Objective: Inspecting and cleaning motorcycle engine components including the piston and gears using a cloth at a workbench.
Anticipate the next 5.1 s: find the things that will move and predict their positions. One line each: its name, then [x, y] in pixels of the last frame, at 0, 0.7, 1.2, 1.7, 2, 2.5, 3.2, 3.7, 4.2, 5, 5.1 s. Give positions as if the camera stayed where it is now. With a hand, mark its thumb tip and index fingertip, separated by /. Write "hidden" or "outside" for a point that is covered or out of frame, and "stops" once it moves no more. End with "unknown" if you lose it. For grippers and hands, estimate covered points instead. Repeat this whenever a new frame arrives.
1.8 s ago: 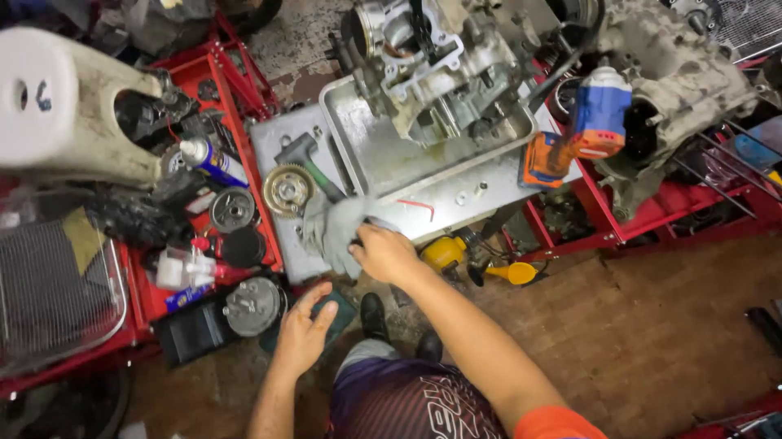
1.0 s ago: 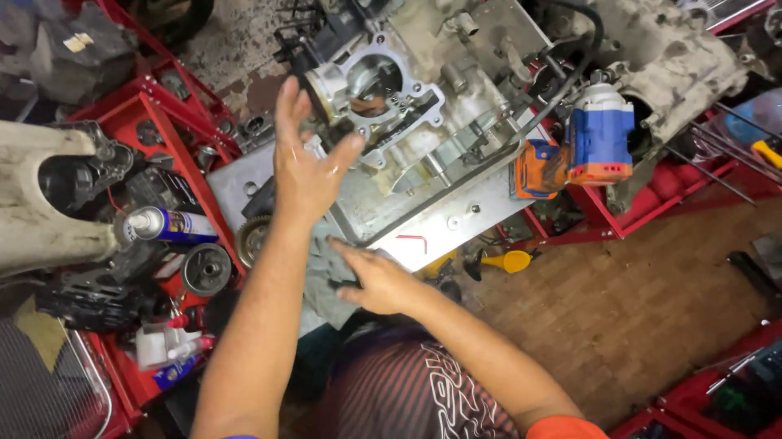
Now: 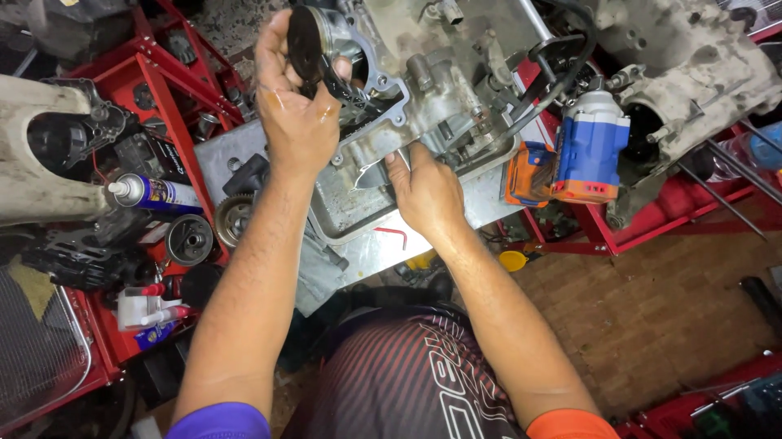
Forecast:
left hand: [345, 62]/[293, 19] [325, 69]/[286, 21] [341, 59]/[283, 17] [340, 63]/[288, 20] [342, 63]/[286, 21] [334, 69]/[288, 23] [342, 64]/[291, 24] [325, 75]/[283, 28] [325, 80]/[285, 23] stops
right hand: [392, 155]/[407, 161] [398, 151]/[402, 144] [395, 153]/[401, 150] [394, 156]/[405, 164] [388, 187]/[417, 168] [401, 168]/[414, 152] [382, 167]/[414, 156] [390, 156]/[407, 148] [391, 157]/[416, 148] [393, 152]/[410, 152] [393, 151]/[407, 158]

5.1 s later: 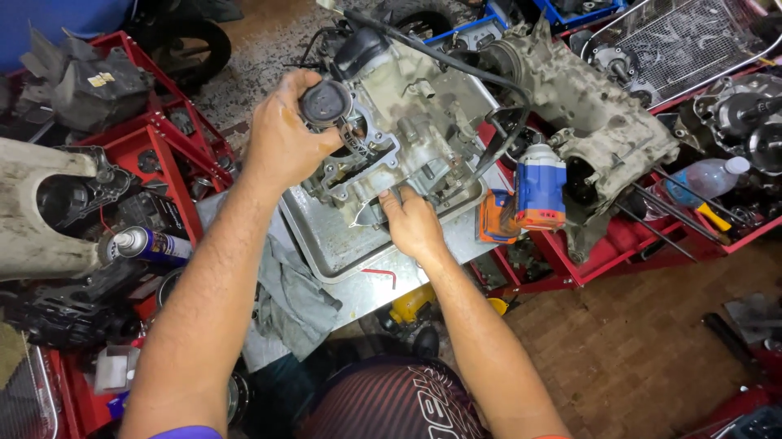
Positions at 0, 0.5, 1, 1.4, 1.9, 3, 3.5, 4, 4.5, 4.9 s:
piston with connecting rod: [324, 105] [339, 95] [345, 92] [339, 93] [339, 93] [296, 139] [331, 102] [321, 107] [292, 136] [297, 145]
left hand: [333, 131]/[318, 85] [358, 121]/[332, 76] [364, 111]/[338, 64] [362, 109]/[331, 66] [361, 111]/[329, 67] [314, 168]/[286, 117] [356, 127]/[325, 81] [331, 134]/[315, 87] [315, 155]/[284, 110] [300, 207]/[250, 168]
right hand: [381, 187]/[392, 196] [382, 188]/[402, 185] [380, 191]/[393, 196] [381, 189]/[403, 186] [381, 191]/[402, 186] [378, 195]/[390, 205] [384, 196]/[398, 200] [381, 197]/[399, 202] [381, 235]/[399, 222] [409, 285]/[415, 278]

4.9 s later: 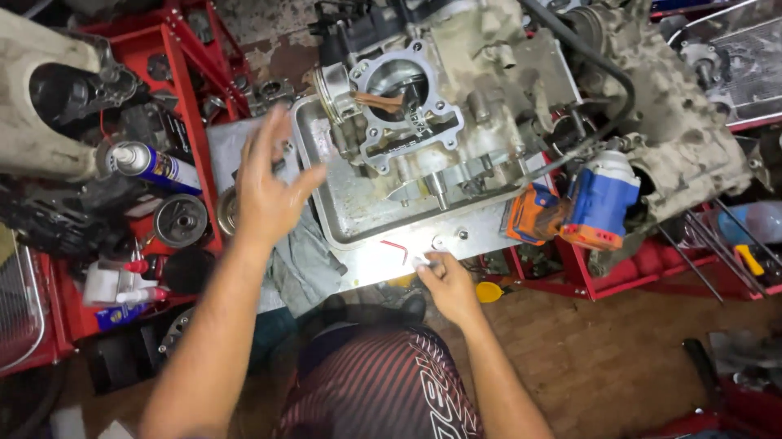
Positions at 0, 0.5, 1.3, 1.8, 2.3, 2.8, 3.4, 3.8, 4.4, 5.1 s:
grey cloth rag: [303, 262] [303, 262] [320, 250] [302, 277] [281, 254] stops
left hand: [327, 170]/[278, 111] [307, 273]/[303, 262] [298, 273]/[291, 243] [251, 274]/[292, 263] [147, 352]/[147, 329] [158, 343]/[147, 348] [159, 345]/[149, 344] [155, 345]/[151, 344] [157, 344]/[164, 331] [172, 344]/[160, 338]
right hand: [421, 268]/[428, 260] [434, 281]/[441, 269] [361, 295]/[371, 266] [318, 247]/[329, 249] [199, 264]/[223, 229] [216, 270]/[229, 241] [173, 326]/[184, 312] [180, 325]/[190, 321] [179, 318]/[189, 312] [185, 314]/[190, 317]

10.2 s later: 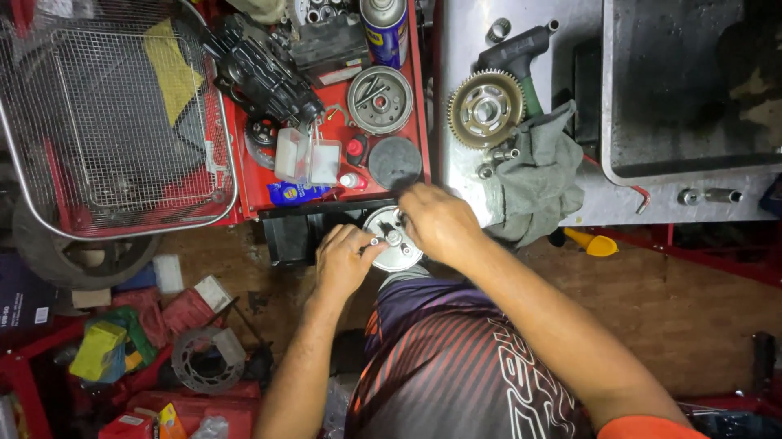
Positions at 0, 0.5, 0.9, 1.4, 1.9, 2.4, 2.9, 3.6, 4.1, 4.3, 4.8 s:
right hand: [403, 219]/[408, 214] [399, 262]/[402, 261] [407, 254]/[407, 253] [397, 257]/[397, 261] [404, 256]/[401, 254] [401, 258]/[404, 262] [399, 268]/[398, 264] [399, 258]/[411, 256] [394, 265]/[412, 253] [404, 258]/[407, 257] [401, 254]/[406, 251]

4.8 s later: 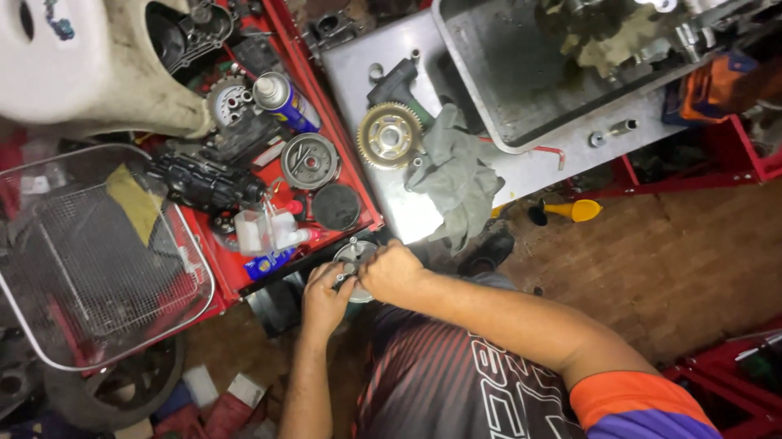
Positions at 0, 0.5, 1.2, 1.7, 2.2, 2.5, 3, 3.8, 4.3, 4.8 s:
round flywheel puller with bolts: [354, 267] [350, 267] [351, 267] [344, 270] [360, 210] [418, 196] [417, 186] [276, 284] [302, 284] [306, 280]
silver flywheel rotor: hidden hidden hidden [352, 292] [360, 268] [367, 272] [346, 286] [323, 370] [318, 357] [322, 307]
left hand: [355, 278]/[346, 264] [353, 275]/[351, 261] [358, 271]/[348, 261] [376, 301]/[325, 260] [348, 277]/[318, 273] [352, 277]/[339, 268] [329, 301]/[314, 281] [324, 381]/[310, 378] [314, 375]/[305, 364] [310, 330]/[285, 309]
right hand: [365, 277]/[368, 274] [353, 289]/[363, 275] [350, 285]/[351, 264] [339, 275]/[352, 270] [374, 203]/[374, 196] [440, 186]/[439, 189] [437, 176]/[443, 178] [285, 290]/[288, 282] [332, 309]/[317, 296] [350, 271]/[347, 257]

